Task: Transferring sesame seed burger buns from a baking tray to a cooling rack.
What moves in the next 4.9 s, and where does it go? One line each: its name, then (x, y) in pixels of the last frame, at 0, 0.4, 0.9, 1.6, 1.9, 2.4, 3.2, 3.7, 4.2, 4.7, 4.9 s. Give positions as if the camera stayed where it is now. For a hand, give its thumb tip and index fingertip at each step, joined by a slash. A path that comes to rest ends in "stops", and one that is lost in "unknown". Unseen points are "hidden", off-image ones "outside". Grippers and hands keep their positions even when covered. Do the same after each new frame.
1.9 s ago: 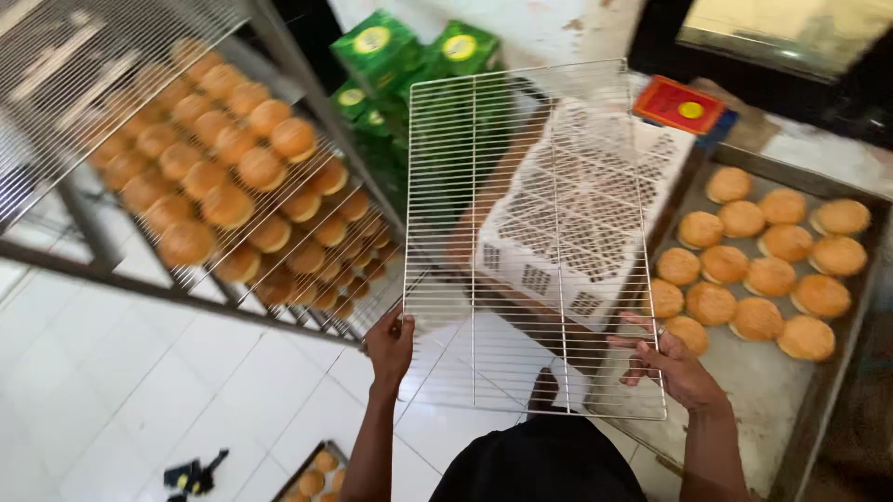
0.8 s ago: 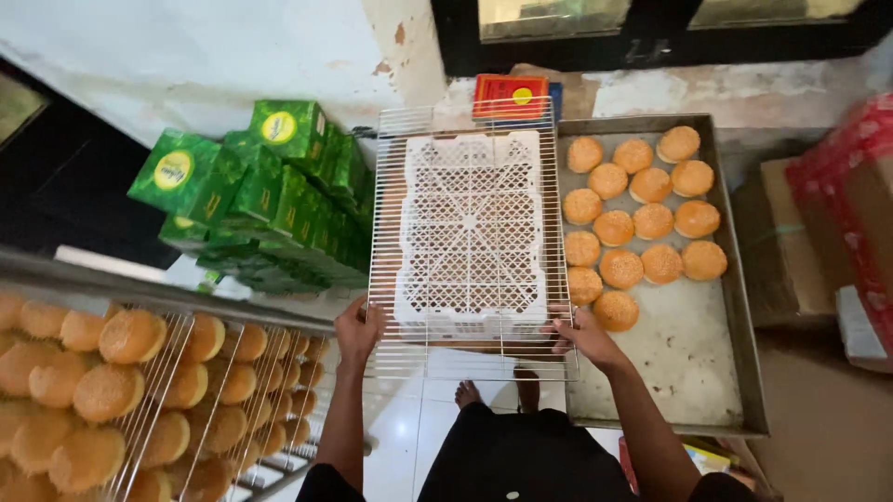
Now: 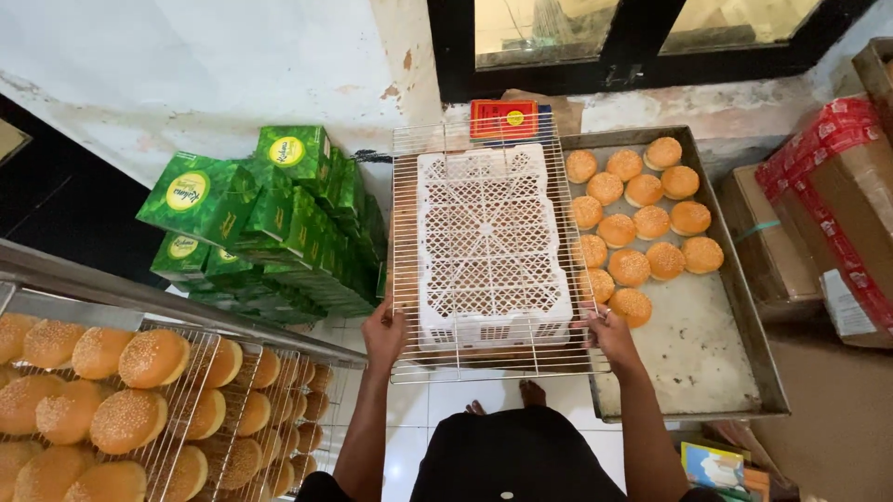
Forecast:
sesame seed burger bun: (629, 307) (629, 307) (629, 307) (629, 307) (629, 307) (629, 307) (629, 307) (641, 322) (678, 317) (636, 250) (587, 212)
left hand: (400, 311)/(393, 295) (407, 309)/(395, 297) (473, 265)/(448, 233) (478, 269)/(452, 238) (479, 267)/(453, 237) (513, 286)/(494, 249) (632, 355)/(591, 324) (628, 336)/(612, 311) (666, 346)/(638, 314) (624, 279)/(594, 248) (580, 241)/(554, 213)
right hand: (588, 311)/(580, 305) (591, 311)/(582, 306) (520, 261)/(538, 231) (516, 269)/(530, 239) (531, 287)/(551, 257) (641, 333)/(642, 339) (625, 359)/(645, 315) (625, 341)/(640, 309) (653, 343)/(666, 307) (615, 282)/(636, 246) (573, 241)/(597, 211)

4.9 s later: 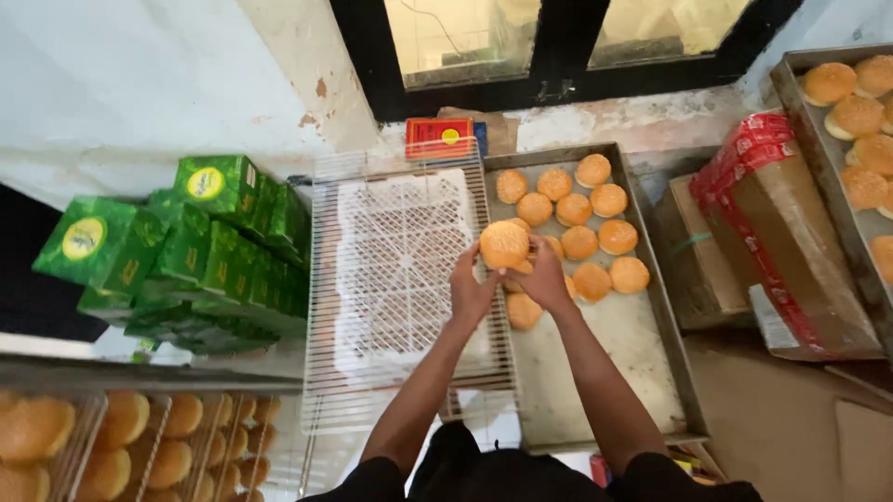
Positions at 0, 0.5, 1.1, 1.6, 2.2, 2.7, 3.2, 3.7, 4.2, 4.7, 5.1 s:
sesame seed burger bun: (504, 244) (473, 146) (469, 140) (453, 141) stops
sesame seed burger bun: (590, 282) (590, 282) (590, 282) (590, 282) (590, 282) (590, 282) (590, 282) (589, 291) (592, 284) (609, 292) (579, 280)
left hand: (504, 270)/(477, 242) (476, 171)/(453, 141) (475, 170)/(450, 141) (477, 173)/(446, 145) (550, 247)/(524, 214) (618, 307)/(589, 277) (604, 322)/(570, 293) (589, 297)/(562, 278) (601, 291)/(575, 277) (618, 318)/(591, 280) (590, 308)/(552, 271)
right hand: (497, 271)/(522, 237) (468, 166)/(486, 142) (468, 162)/(487, 133) (470, 171)/(497, 138) (527, 244)/(559, 209) (593, 305)/(624, 279) (585, 322)/(615, 303) (584, 308)/(598, 300) (582, 313)/(607, 289) (599, 316)/(624, 286) (570, 305)/(596, 272)

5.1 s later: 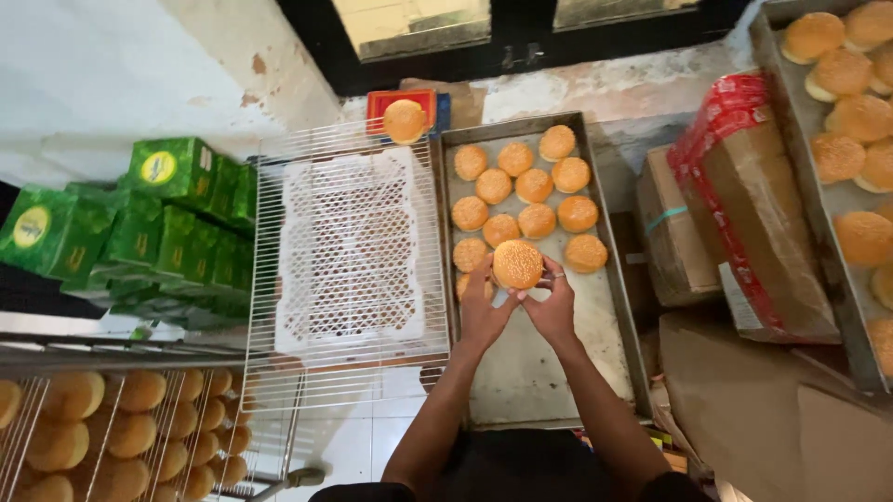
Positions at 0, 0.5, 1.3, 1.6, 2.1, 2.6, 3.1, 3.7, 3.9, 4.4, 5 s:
sesame seed burger bun: (518, 264) (428, 236) (364, 130) (368, 124) (369, 120) (357, 128) stops
left hand: (524, 292)/(489, 255) (434, 262)/(399, 236) (369, 149)/(342, 126) (372, 145)/(344, 119) (372, 143)/(347, 116) (369, 162)/(333, 126) (437, 219)/(409, 181) (545, 273)/(520, 234) (549, 279)/(521, 247) (517, 271)/(487, 253) (514, 268)/(493, 257)
right hand: (511, 288)/(540, 255) (423, 257)/(444, 222) (355, 148)/(373, 124) (360, 145)/(384, 116) (362, 146)/(386, 116) (365, 160)/(392, 132) (415, 214)/(451, 181) (519, 264)/(562, 240) (526, 274)/(565, 249) (510, 276)/(522, 257) (506, 280)/(521, 255)

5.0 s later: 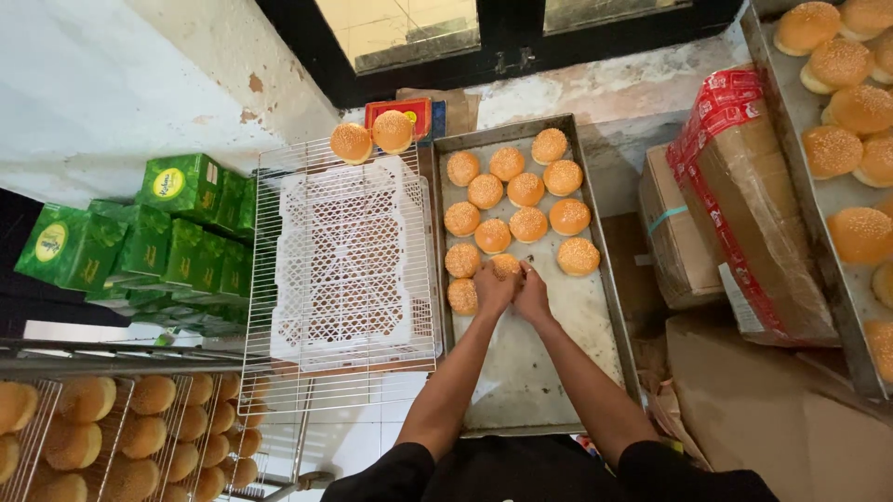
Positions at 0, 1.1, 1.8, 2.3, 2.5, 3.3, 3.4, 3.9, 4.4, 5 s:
sesame seed burger bun: (502, 269) (494, 269) (374, 256) (311, 210) (299, 180) (299, 137) stops
left hand: (513, 271)/(493, 261) (495, 297)/(470, 256) (381, 278)/(355, 251) (321, 229)/(304, 212) (310, 200)/(293, 186) (315, 169)/(290, 144) (316, 170)/(290, 145) (311, 178)/(288, 163) (383, 235)/(360, 197) (501, 283)/(483, 245)
right hand: (506, 284)/(521, 258) (493, 296)/(524, 249) (385, 276)/(400, 240) (314, 227)/(331, 196) (299, 199)/(317, 170) (303, 165)/(317, 127) (302, 165)/(319, 128) (307, 180)/(328, 155) (352, 229)/(384, 190) (476, 276)/(516, 242)

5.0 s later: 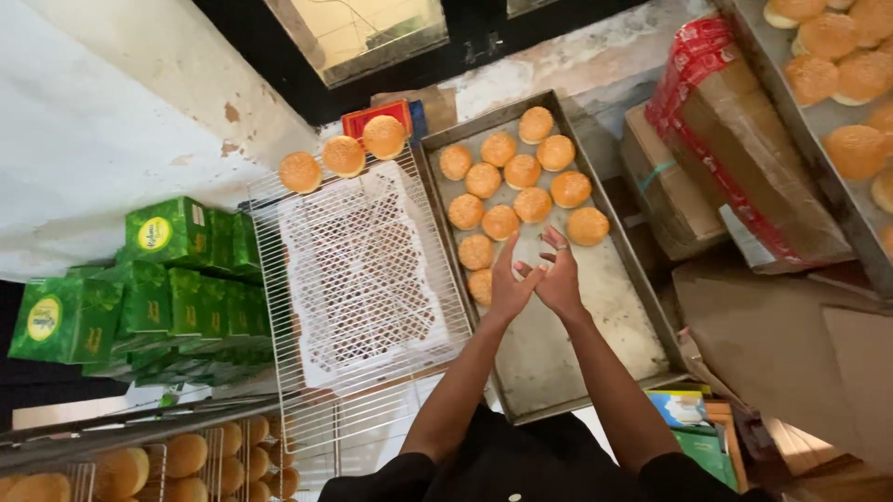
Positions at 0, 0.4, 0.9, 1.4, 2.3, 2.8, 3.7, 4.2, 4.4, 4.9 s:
sesame seed burger bun: (587, 226) (587, 226) (586, 223) (588, 220) (520, 216) (431, 233) (308, 229) (273, 188) (272, 182) (270, 177)
left hand: (543, 267)/(515, 233) (596, 260)/(566, 227) (596, 249)/(557, 215) (602, 241)/(582, 208) (528, 241)/(480, 204) (431, 261)/(391, 229) (310, 251)/(277, 232) (277, 204)/(249, 191) (275, 198)/(251, 186) (270, 194)/(244, 178)
right hand: (515, 265)/(548, 225) (568, 256)/(603, 232) (571, 242)/(606, 217) (584, 243)/(607, 214) (524, 238)/(545, 206) (440, 256)/(455, 225) (317, 244)/(321, 217) (283, 200)/(289, 176) (279, 198)/(283, 169) (287, 207)/(287, 166)

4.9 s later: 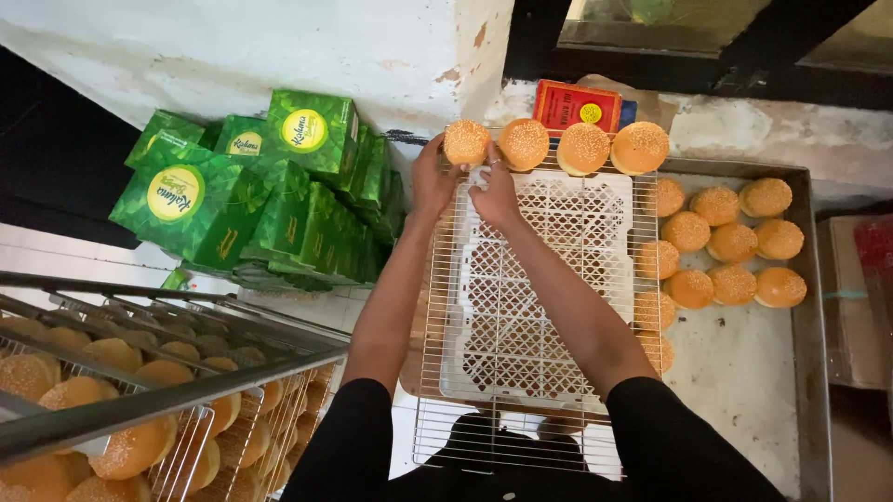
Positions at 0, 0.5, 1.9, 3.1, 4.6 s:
sesame seed burger bun: (656, 354) (656, 354) (656, 354) (652, 362) (669, 266)
left hand: (463, 166)/(444, 133) (478, 172)/(448, 142) (734, 393)/(692, 347) (647, 389)/(623, 361) (651, 293)/(631, 257)
right hand: (473, 188)/(495, 139) (482, 198)/(497, 166) (700, 371)/(734, 328) (652, 377)/(658, 344) (650, 293)/(679, 256)

